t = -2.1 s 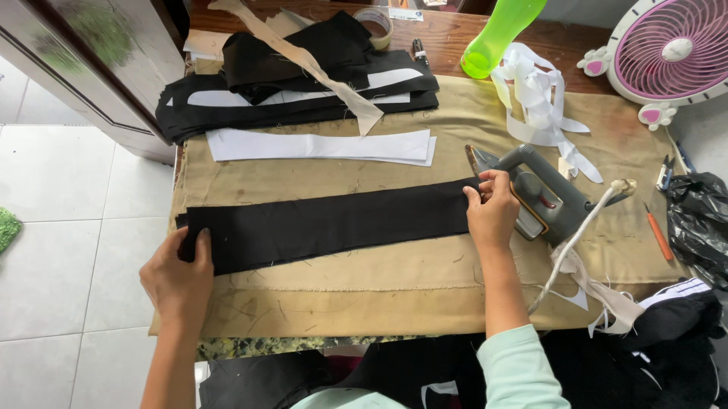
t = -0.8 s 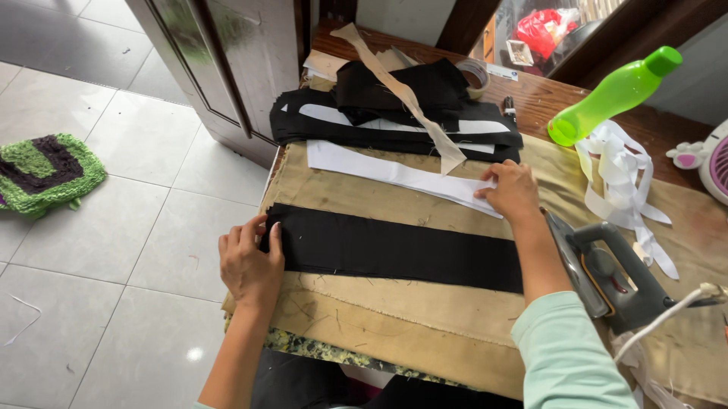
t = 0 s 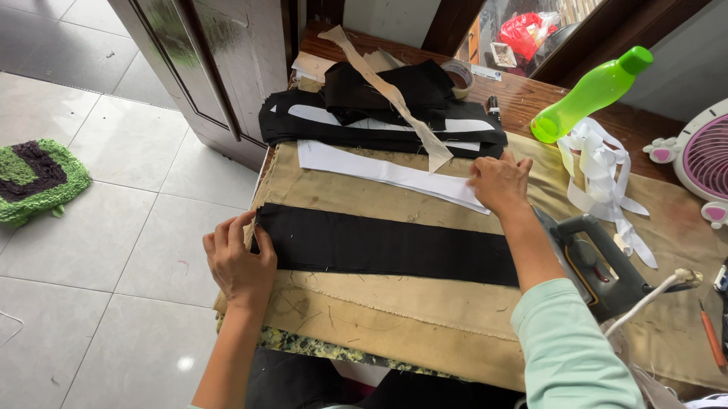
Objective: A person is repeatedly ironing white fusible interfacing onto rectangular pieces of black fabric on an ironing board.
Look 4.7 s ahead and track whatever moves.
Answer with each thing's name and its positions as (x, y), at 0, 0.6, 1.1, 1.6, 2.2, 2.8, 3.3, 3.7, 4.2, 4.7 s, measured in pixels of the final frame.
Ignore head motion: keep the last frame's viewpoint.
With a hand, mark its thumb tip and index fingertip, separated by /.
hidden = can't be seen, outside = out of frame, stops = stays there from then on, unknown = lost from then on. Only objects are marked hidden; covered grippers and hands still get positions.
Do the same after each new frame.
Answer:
white interfacing strip: (389, 173) (387, 173) (343, 321) (396, 252) stops
left hand: (257, 235)/(255, 220) (331, 274)/(341, 249) (291, 279)/(300, 277) (301, 251)/(291, 234) (371, 303)/(354, 257) (370, 302)/(354, 259) (368, 296)/(348, 254) (367, 296)/(353, 254) (364, 298)/(350, 255) (361, 297)/(345, 257)
right hand: (472, 187)/(476, 181) (471, 179)/(469, 177) (463, 382)/(462, 380) (483, 256)/(497, 244) (444, 295)/(471, 260) (437, 299)/(455, 267) (437, 299)/(457, 267) (442, 298)/(462, 268) (439, 302)/(453, 280) (431, 304)/(441, 280)

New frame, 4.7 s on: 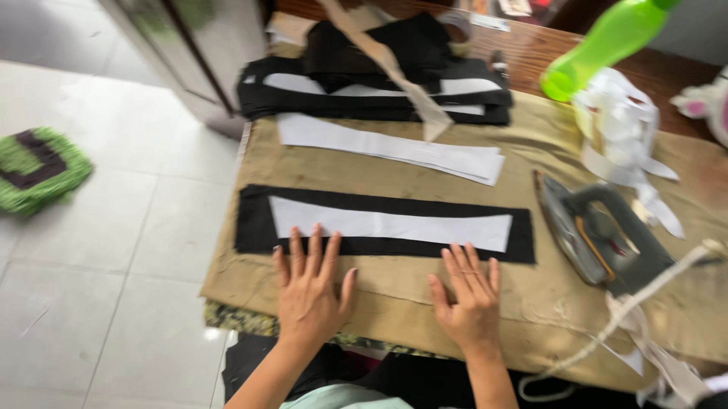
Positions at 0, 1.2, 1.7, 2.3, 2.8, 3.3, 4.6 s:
gray electric iron: (601, 236) (604, 235) (509, 238) stops
left hand: (359, 279)/(341, 237) (360, 280)/(342, 236) (357, 278)/(341, 235) (345, 273)/(324, 231) (386, 261)/(379, 217) (383, 258)/(377, 218) (308, 236)/(297, 199)
right hand: (434, 284)/(446, 260) (591, 192)/(625, 219) (486, 222)/(518, 235) (485, 212)/(520, 233) stops

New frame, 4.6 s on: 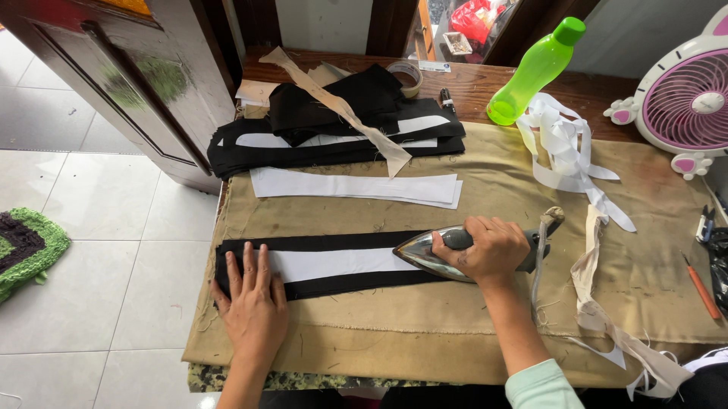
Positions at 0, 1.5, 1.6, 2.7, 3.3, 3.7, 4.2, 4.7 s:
gray electric iron: (463, 252) (381, 255) (368, 256) stops
left hand: (277, 285)/(263, 251) (169, 312)/(156, 291) (169, 312)/(156, 291) (170, 312)/(162, 293) stops
right hand: (439, 236)/(474, 250) (345, 244)/(380, 247) (331, 244)/(368, 248) (329, 241)/(369, 250) stops

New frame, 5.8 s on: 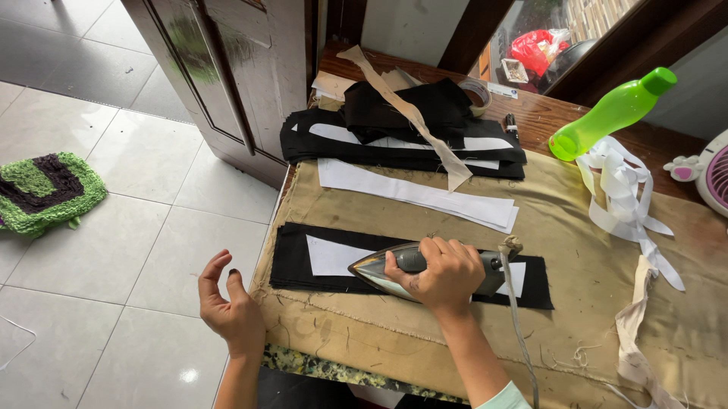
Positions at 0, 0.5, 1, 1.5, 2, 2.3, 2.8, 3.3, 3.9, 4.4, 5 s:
gray electric iron: (423, 272) (355, 250) (345, 247) (345, 247) (346, 248) (346, 248) (346, 249) (346, 250) (347, 262) stops
right hand: (392, 254)/(428, 275) (314, 227)/(352, 237) (303, 221)/(343, 235) (304, 222)/(343, 236) (304, 222)/(343, 237) (304, 222)/(344, 237) (303, 223)/(344, 237) (305, 226)/(343, 237) (303, 244)/(342, 257) stops

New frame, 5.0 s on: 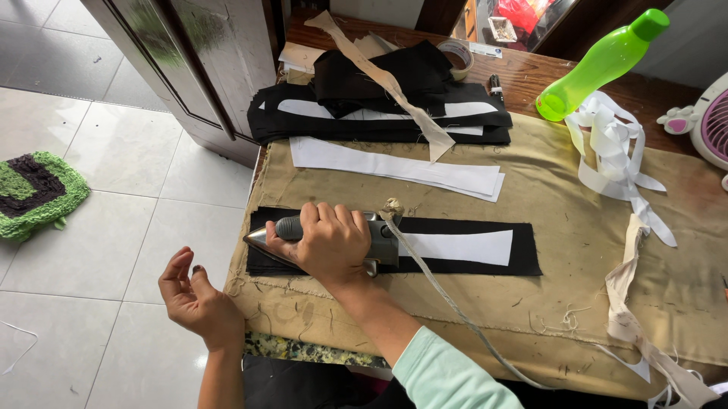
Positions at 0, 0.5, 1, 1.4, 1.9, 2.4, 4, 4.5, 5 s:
gray electric iron: (322, 241) (322, 241) (323, 241) (323, 242) (322, 242) (323, 243) (514, 260) (586, 259) (575, 241)
left hand: (198, 279)/(190, 263) (198, 279)/(190, 264) (197, 279)/(190, 264) (197, 279)/(190, 264) (197, 280)/(190, 265) (197, 281)/(190, 266) (298, 266)/(288, 228) (257, 262)/(269, 253) outside/(247, 402)
right hand: (274, 226)/(314, 238) (273, 226)/(315, 239) (274, 225)/(315, 239) (272, 227)/(314, 238) (272, 227)/(314, 238) (272, 227)/(314, 239) (482, 234)/(518, 245) (575, 211)/(615, 239) (587, 228)/(600, 256)

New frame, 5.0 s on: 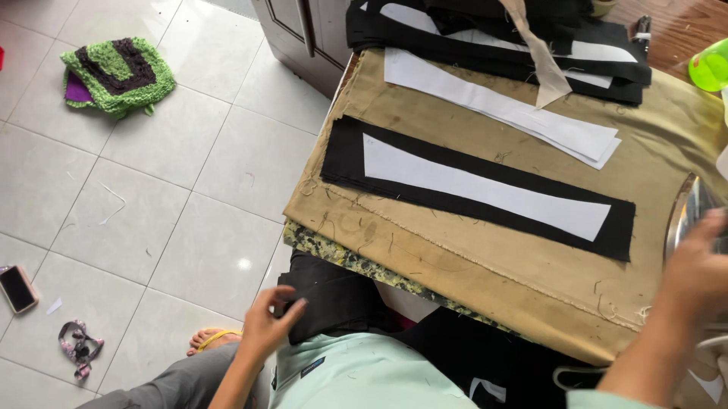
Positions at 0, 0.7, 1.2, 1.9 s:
gray electric iron: (696, 233) (719, 262) stops
left hand: (304, 310)/(296, 299) (300, 322)/(283, 315) (289, 307)/(295, 297) (372, 337)/(370, 296)
right hand: (718, 222)/(719, 258) (348, 314)/(332, 285) (373, 307)/(378, 309) (399, 303)/(389, 295)

